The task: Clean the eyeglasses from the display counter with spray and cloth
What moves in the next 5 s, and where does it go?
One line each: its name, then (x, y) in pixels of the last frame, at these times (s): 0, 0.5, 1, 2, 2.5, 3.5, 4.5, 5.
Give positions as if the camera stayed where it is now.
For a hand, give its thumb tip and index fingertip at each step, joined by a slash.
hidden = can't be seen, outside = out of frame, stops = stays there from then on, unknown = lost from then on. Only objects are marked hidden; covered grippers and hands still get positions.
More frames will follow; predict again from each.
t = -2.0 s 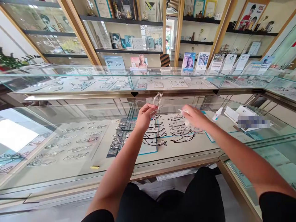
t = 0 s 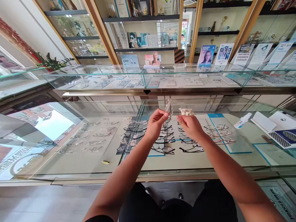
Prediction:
clear-framed eyeglasses: (168, 112) (172, 111) (170, 111) (175, 114) (176, 114) (165, 110) outside (279, 137)
small white spray bottle: (243, 121) (243, 121) (243, 121) (243, 121) (243, 121) (243, 121) (240, 114) (228, 103)
left hand: (169, 114)/(165, 117) (171, 115)/(169, 116) (170, 114)/(169, 116) (175, 119)/(173, 119) (176, 119)/(173, 120) (168, 112)/(164, 115) (246, 120)/(237, 109) (232, 107)/(230, 102)
right hand: (174, 117)/(182, 126) (175, 117)/(176, 121) (195, 104)/(195, 101) (178, 115)/(177, 117) (179, 117)/(179, 119) (177, 117)/(177, 124) outside/(295, 146) (283, 148)/(269, 138)

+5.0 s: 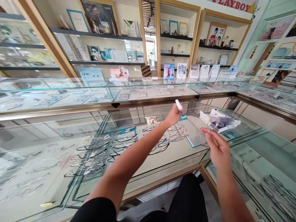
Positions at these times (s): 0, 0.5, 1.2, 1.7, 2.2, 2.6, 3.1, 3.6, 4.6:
clear-framed eyeglasses: (203, 128) (139, 116) (130, 126) (139, 121) (150, 113) (151, 112) (159, 107) (161, 107) (147, 113)
small white spray bottle: (180, 109) (107, 123) (118, 130) (121, 132) (113, 129) (108, 128) (106, 127) (103, 127) (103, 127)
cream cleaning cloth: (151, 120) (151, 120) (151, 120) (151, 120) (151, 120) (151, 120) (151, 120) (154, 119) (124, 126)
left hand: (183, 111)/(182, 108) (99, 110)/(117, 125) (124, 121)/(127, 134) (129, 123)/(127, 136) unknown
right hand: (205, 134)/(201, 130) (136, 118)/(136, 121) (130, 127)/(129, 134) (139, 118)/(135, 123) (150, 111)/(146, 114) (151, 110)/(147, 113) (159, 105)/(156, 108) (160, 104)/(157, 108) (147, 111)/(143, 117)

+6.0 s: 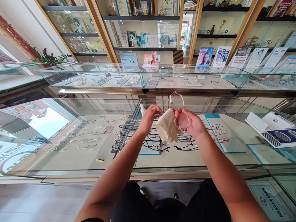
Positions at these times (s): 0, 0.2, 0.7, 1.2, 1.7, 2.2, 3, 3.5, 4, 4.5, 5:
clear-framed eyeglasses: (179, 112) (179, 109) (177, 109) (168, 114) (166, 115) (165, 115) (164, 118) stops
cream cleaning cloth: (167, 126) (165, 118) (158, 114) (157, 110) (159, 113) (162, 113) (165, 113) (168, 117) (170, 113) (165, 108) (162, 115)
left hand: (157, 107)/(159, 112) (160, 114)/(165, 110) (162, 108)/(159, 110) (162, 109)/(156, 112) (159, 108)/(159, 114) (166, 112)/(165, 116) (166, 113)/(165, 115) (172, 117)/(170, 119) (171, 114)/(168, 117) (169, 115)/(167, 112) (166, 112)/(163, 116)
right hand: (182, 108)/(178, 118) (182, 108)/(177, 115) (179, 106)/(173, 113) (169, 113)/(165, 120) (167, 115)/(163, 123) (166, 117)/(162, 125) (164, 119)/(162, 118) (179, 109)/(175, 115) (190, 107)/(188, 114) (166, 119)/(166, 121) (164, 125)/(161, 125)

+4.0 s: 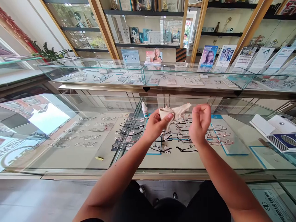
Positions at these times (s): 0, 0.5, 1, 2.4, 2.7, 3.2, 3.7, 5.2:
clear-framed eyeglasses: (167, 118) (167, 119) (169, 119) (171, 113) (183, 107) (175, 112) (174, 112) (179, 110)
cream cleaning cloth: (173, 113) (169, 108) (166, 115) (166, 113) (174, 118) (173, 123) (172, 124) (177, 124)
left hand: (174, 114)/(171, 116) (172, 115)/(169, 112) (170, 112)/(165, 116) (161, 105)/(167, 106) (170, 113)/(173, 119) (174, 115)/(174, 122) (178, 120)/(174, 121) (177, 119)/(177, 123)
right hand: (195, 108)/(193, 114) (169, 120)/(168, 122) (167, 125)/(163, 125) (175, 116)/(174, 120) (187, 108)/(183, 112) (176, 113)/(173, 116) (174, 113)/(171, 114) (180, 111)/(176, 112)

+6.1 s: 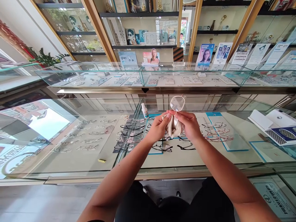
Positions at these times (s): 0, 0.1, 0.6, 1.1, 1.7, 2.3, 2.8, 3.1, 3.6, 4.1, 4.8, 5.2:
clear-framed eyeglasses: (177, 112) (177, 111) (177, 109) (175, 111) (177, 110) (175, 110) (174, 111) (175, 109) (174, 111) (190, 101) (175, 114) (174, 114)
cream cleaning cloth: (173, 125) (174, 124) (177, 122) (172, 125) (177, 122) (175, 123) (172, 125) (176, 121) (173, 125) (163, 115) (161, 116) (161, 118)
left hand: (172, 113)/(170, 123) (174, 115)/(171, 124) (179, 124)/(175, 124) (175, 116)/(173, 121) (179, 122)/(177, 124) (175, 114)/(172, 124) (174, 114)/(171, 122) (177, 117)/(175, 121) (173, 113)/(172, 122) (161, 106)/(163, 109) (176, 120)/(170, 104) (174, 119)/(169, 106)
right hand: (174, 114)/(171, 112) (175, 113)/(172, 112) (177, 112)/(174, 112) (175, 114)/(168, 114) (178, 112)/(174, 113) (176, 111)/(170, 112) (174, 113)/(167, 115) (177, 111)/(172, 111) (173, 113)/(167, 113) (193, 102)/(189, 104) (179, 115)/(179, 124) (182, 112)/(179, 122)

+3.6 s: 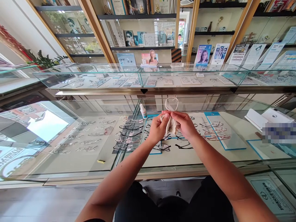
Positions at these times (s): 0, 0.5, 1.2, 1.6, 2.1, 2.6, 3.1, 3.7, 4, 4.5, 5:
clear-framed eyeglasses: (172, 111) (187, 101) (173, 114) (171, 114) (167, 105) (181, 117) (160, 101) (165, 105) (165, 105) (166, 104) (171, 58)
cream cleaning cloth: (171, 125) (160, 116) (159, 117) (159, 119) (150, 114) (165, 117) (175, 114) (181, 111) (182, 112) (191, 114) (219, 72)
left hand: (170, 113)/(170, 122) (159, 106)/(161, 109) (173, 120)/(167, 105) (172, 119)/(167, 107) (163, 110)/(155, 102) (176, 121)/(170, 109) (156, 107)/(145, 99) (160, 110)/(149, 100) (161, 110)/(149, 100) (162, 110)/(149, 102) (169, 77)/(136, 49)
right hand: (170, 113)/(165, 114) (190, 102)/(186, 104) (176, 115)/(177, 124) (179, 112)/(177, 122) (160, 128)/(162, 113) (166, 121)/(162, 118) (175, 110)/(171, 111) (175, 111)/(176, 114) (175, 110)/(176, 118) (177, 116)/(189, 95) (183, 78)/(200, 40)

